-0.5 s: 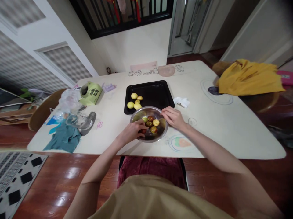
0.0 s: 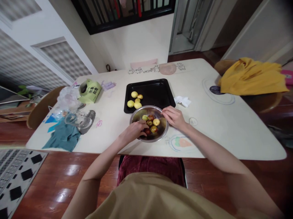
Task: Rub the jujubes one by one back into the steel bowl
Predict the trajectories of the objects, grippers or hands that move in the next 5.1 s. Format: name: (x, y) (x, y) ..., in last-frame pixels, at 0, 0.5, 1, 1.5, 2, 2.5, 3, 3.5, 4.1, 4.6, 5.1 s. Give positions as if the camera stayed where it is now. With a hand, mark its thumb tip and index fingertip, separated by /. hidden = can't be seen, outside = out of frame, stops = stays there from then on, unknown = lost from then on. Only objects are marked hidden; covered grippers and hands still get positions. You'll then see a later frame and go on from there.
dark red jujube: (144, 128) (143, 122) stops
yellow-green jujube: (137, 100) (137, 100) (138, 100) (139, 101) (135, 103) (140, 126) stops
left hand: (145, 133)/(149, 130) (142, 118)/(144, 117) (138, 100)/(138, 99) (140, 103)/(138, 100) (140, 104)/(141, 97) (140, 129)/(142, 125) (140, 130)/(143, 125) (142, 129)/(144, 125) (140, 117)/(141, 121) (138, 122)/(144, 126) (136, 120)/(142, 127)
right hand: (163, 113)/(160, 116) (163, 113)/(161, 116) (164, 114)/(161, 116) (164, 113)/(161, 116) (164, 114)/(160, 116) (163, 113)/(160, 116) (163, 113)/(161, 116) (163, 113)/(161, 116) (162, 108)/(159, 109) (142, 98)/(139, 97) (141, 101)/(138, 99)

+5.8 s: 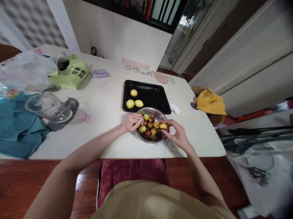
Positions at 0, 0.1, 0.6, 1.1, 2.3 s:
yellow-orange jujube: (163, 126) (161, 130) (155, 134) (156, 133) (157, 133)
left hand: (142, 120)/(142, 129) (142, 120)/(142, 128) (142, 120)/(142, 128) (142, 120)/(142, 128) (133, 104)/(134, 99)
right hand: (162, 130)/(162, 124) (160, 134)/(159, 128) (153, 139)/(151, 133) (155, 136)/(154, 133) (169, 122)/(163, 124)

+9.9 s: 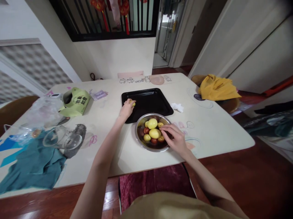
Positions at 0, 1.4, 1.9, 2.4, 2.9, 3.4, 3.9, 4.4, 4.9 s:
large round yellow fruit: (132, 103) (169, 123) (162, 126) (160, 128) stops
left hand: (133, 107)/(136, 102) (149, 129)/(153, 118) (147, 130)/(154, 123) (147, 130)/(154, 125) (146, 130)/(153, 126) (145, 129)/(152, 126) (145, 129)/(152, 127) (145, 130)/(152, 127) (145, 129)/(151, 121)
right hand: (163, 131)/(159, 130) (166, 128)/(169, 119) (161, 131)/(161, 120) (161, 132)/(159, 121) (169, 128)/(164, 123) (170, 130)/(163, 127) (174, 127)/(167, 125) (167, 127)/(166, 126) (169, 127)/(169, 127)

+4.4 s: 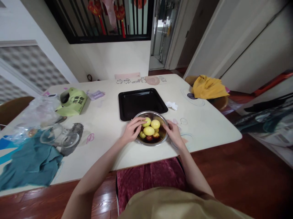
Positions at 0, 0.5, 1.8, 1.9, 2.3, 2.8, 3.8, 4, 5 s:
steel bowl: (151, 128) (152, 123) (141, 100) (142, 100) (144, 98) (149, 96) (152, 136) stops
large greenish-yellow fruit: (146, 122) (146, 118) (132, 109) (133, 109) (132, 112) stops
large oval yellow fruit: (149, 131) (149, 131) (138, 109) (139, 109) (140, 112) stops
large round yellow fruit: (155, 124) (155, 124) hidden hidden (135, 108) stops
left hand: (141, 126)/(148, 123) (141, 126)/(147, 118) (138, 119)/(136, 109) (138, 120)/(136, 109) (139, 120)/(138, 110) (139, 121)/(138, 111) (136, 127)/(144, 118) (136, 128)/(145, 121) (136, 128)/(146, 126)
right hand: (162, 124)/(161, 123) (164, 123)/(163, 124) (150, 94)/(150, 93) (150, 94)/(150, 92) (151, 91)/(151, 90) (155, 89)/(155, 88) (154, 123)/(155, 124) (152, 114)/(153, 116) (151, 107)/(148, 104)

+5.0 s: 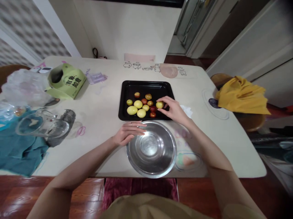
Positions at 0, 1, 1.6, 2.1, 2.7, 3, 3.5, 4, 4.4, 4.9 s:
yellow jujube: (160, 105) (148, 138) stops
red and yellow mottled jujube: (153, 109) (153, 109) (153, 109) (155, 108) (157, 109) (159, 109) (144, 149) (143, 148) stops
right hand: (158, 109)/(156, 104) (148, 141)/(144, 139) (156, 115)/(150, 114) (159, 112)/(153, 108) (159, 112)/(153, 108) (159, 112)/(155, 108) (145, 152)/(139, 151) (145, 151)/(138, 151) (146, 146)/(139, 144) (161, 114)/(149, 115)

